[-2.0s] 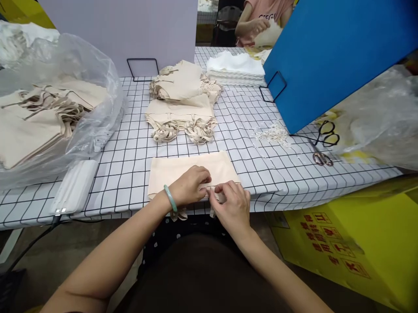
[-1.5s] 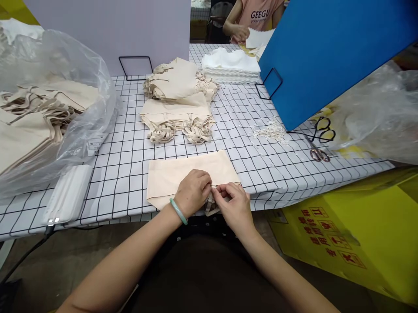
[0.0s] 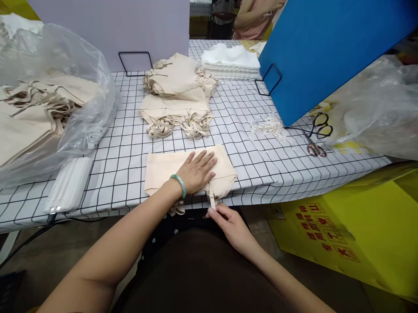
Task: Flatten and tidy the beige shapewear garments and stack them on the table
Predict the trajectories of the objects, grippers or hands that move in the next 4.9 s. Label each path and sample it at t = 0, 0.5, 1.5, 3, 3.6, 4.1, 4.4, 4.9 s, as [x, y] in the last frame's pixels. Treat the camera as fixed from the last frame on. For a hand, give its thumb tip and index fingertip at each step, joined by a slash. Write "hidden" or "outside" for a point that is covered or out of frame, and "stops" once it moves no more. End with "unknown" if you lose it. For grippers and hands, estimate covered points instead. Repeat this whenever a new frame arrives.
left hand: [214, 174]/[218, 160] [194, 160]/[201, 154] [170, 183]/[173, 187] [173, 180]/[174, 184] [171, 186]/[176, 186] [178, 175]/[181, 160] stops
right hand: [209, 210]/[208, 219] [228, 209]/[229, 199] [176, 188]/[180, 184] [174, 178]/[177, 179] [176, 201]/[183, 196] [173, 204]/[180, 204] stops

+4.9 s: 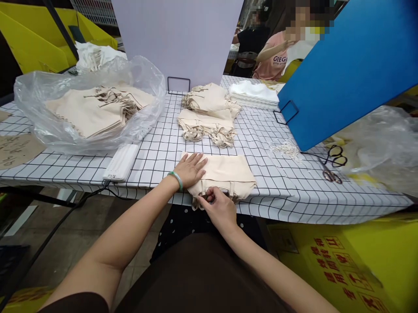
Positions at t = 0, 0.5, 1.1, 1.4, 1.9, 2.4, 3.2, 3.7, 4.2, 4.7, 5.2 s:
beige shapewear garment: [206, 123] [206, 123] [206, 123] [206, 123] [209, 120] [214, 117] [223, 92] [263, 104] [219, 172] [216, 170] [221, 169]
left hand: [205, 171]/[207, 160] [205, 171]/[207, 159] [209, 169]/[209, 160] [211, 173]/[210, 159] [190, 114]/[190, 113] [209, 109]/[210, 107] [204, 101]/[202, 99] [200, 98]/[199, 95] [196, 161]/[188, 158] [186, 154]/[183, 156] [216, 163]/[219, 154]
right hand: [200, 195]/[207, 197] [211, 203]/[208, 202] [228, 181]/[223, 171] [222, 170]/[223, 158] [232, 115]/[231, 116] [225, 112]/[228, 114] [239, 68]/[239, 72] [330, 76]/[334, 69] [246, 159]/[247, 156] [246, 158]/[245, 154] [240, 160]/[239, 151]

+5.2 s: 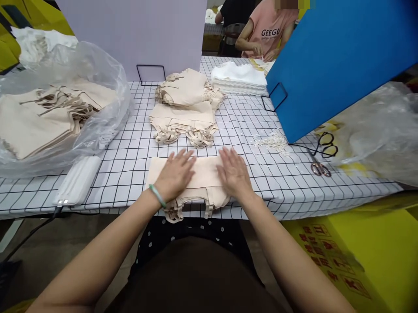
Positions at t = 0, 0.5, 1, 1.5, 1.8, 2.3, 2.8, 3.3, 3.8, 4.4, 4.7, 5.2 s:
beige shapewear garment: [184, 119] [184, 119] [184, 119] [184, 119] [184, 119] [184, 119] [184, 119] [182, 121] [190, 110] [208, 58] [219, 113] [193, 183]
left hand: [189, 171]/[193, 160] [216, 180]/[216, 164] [218, 180]/[216, 163] [189, 161]/[194, 156] [166, 187]/[171, 186] [169, 191]/[175, 188] [173, 180]/[170, 162] [157, 113]/[157, 112] [186, 98]/[191, 93] [144, 64]/[135, 58] [122, 95]/[116, 88] [158, 173]/[155, 168]
right hand: [218, 165]/[218, 152] [214, 218]/[212, 214] [227, 239]/[225, 242] [222, 225]/[221, 221] [178, 202]/[182, 202] [177, 195]/[179, 202] [204, 172]/[207, 157] [205, 108]/[207, 109] [195, 89]/[195, 88] outside [322, 54]/[327, 50] [227, 162]/[230, 159]

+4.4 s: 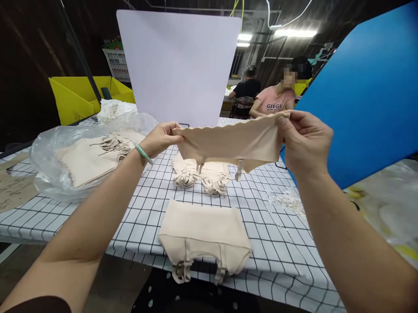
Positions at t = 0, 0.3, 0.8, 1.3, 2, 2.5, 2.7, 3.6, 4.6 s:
beige shapewear garment: [230, 144] [239, 188] [207, 235] [207, 232] [203, 229] [203, 229] [203, 229] [203, 229] hidden
beige shapewear garment: [201, 170] [201, 170] [201, 170] [201, 170] [201, 170] [200, 168] [199, 167] [208, 158] [221, 240]
left hand: [187, 142]/[182, 137] [178, 170]/[173, 163] [177, 217]/[175, 212] [171, 210]/[170, 210] [189, 220]/[186, 201] [177, 160]/[175, 157] [179, 156]/[176, 154] [207, 151]/[211, 143] [177, 235]/[172, 219]
right hand: [278, 118]/[278, 115] [309, 163]/[312, 161] [243, 220]/[246, 216] [239, 219]/[239, 214] [222, 219]/[224, 204] [222, 171]/[220, 169] [220, 159]/[220, 161] [213, 144]/[210, 144] [271, 211]/[268, 208]

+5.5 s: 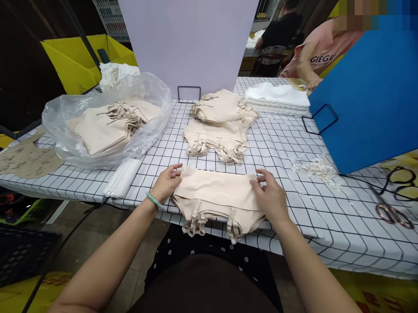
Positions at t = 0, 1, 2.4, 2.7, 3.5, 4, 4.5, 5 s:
left hand: [184, 180]/[182, 166] [245, 204]/[246, 188] [246, 205]/[245, 185] [247, 206]/[246, 186] [197, 228]/[194, 228] [185, 251]/[189, 256] [185, 245]/[190, 243] [201, 210]/[201, 205]
right hand: [252, 179]/[255, 171] [232, 249]/[232, 239] [235, 241]/[232, 246] [240, 274]/[237, 272] [194, 188]/[188, 174] [191, 194]/[188, 174] [191, 196]/[187, 174] [192, 191]/[189, 174]

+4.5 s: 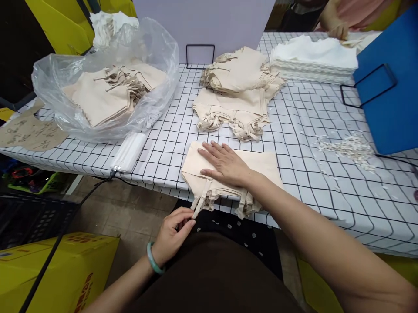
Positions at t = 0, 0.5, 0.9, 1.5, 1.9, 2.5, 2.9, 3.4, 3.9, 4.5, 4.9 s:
stack of beige shapewear garments: [231, 177] [231, 177] [231, 177] [232, 177] [238, 185] outside outside outside [123, 64] [139, 81] [143, 84]
left hand: [195, 219]/[200, 217] [212, 186]/[212, 182] [199, 156]/[198, 150] [200, 161]/[195, 155] [209, 164]/[209, 148] [48, 33]/[50, 13] outside outside unknown
right hand: [201, 172]/[197, 150] [202, 167]/[198, 150] [238, 156]/[238, 140] [256, 161]/[266, 166] [271, 166]/[267, 158] outside outside outside [137, 48]/[149, 64] [153, 72]/[162, 80] [156, 68]/[170, 76]

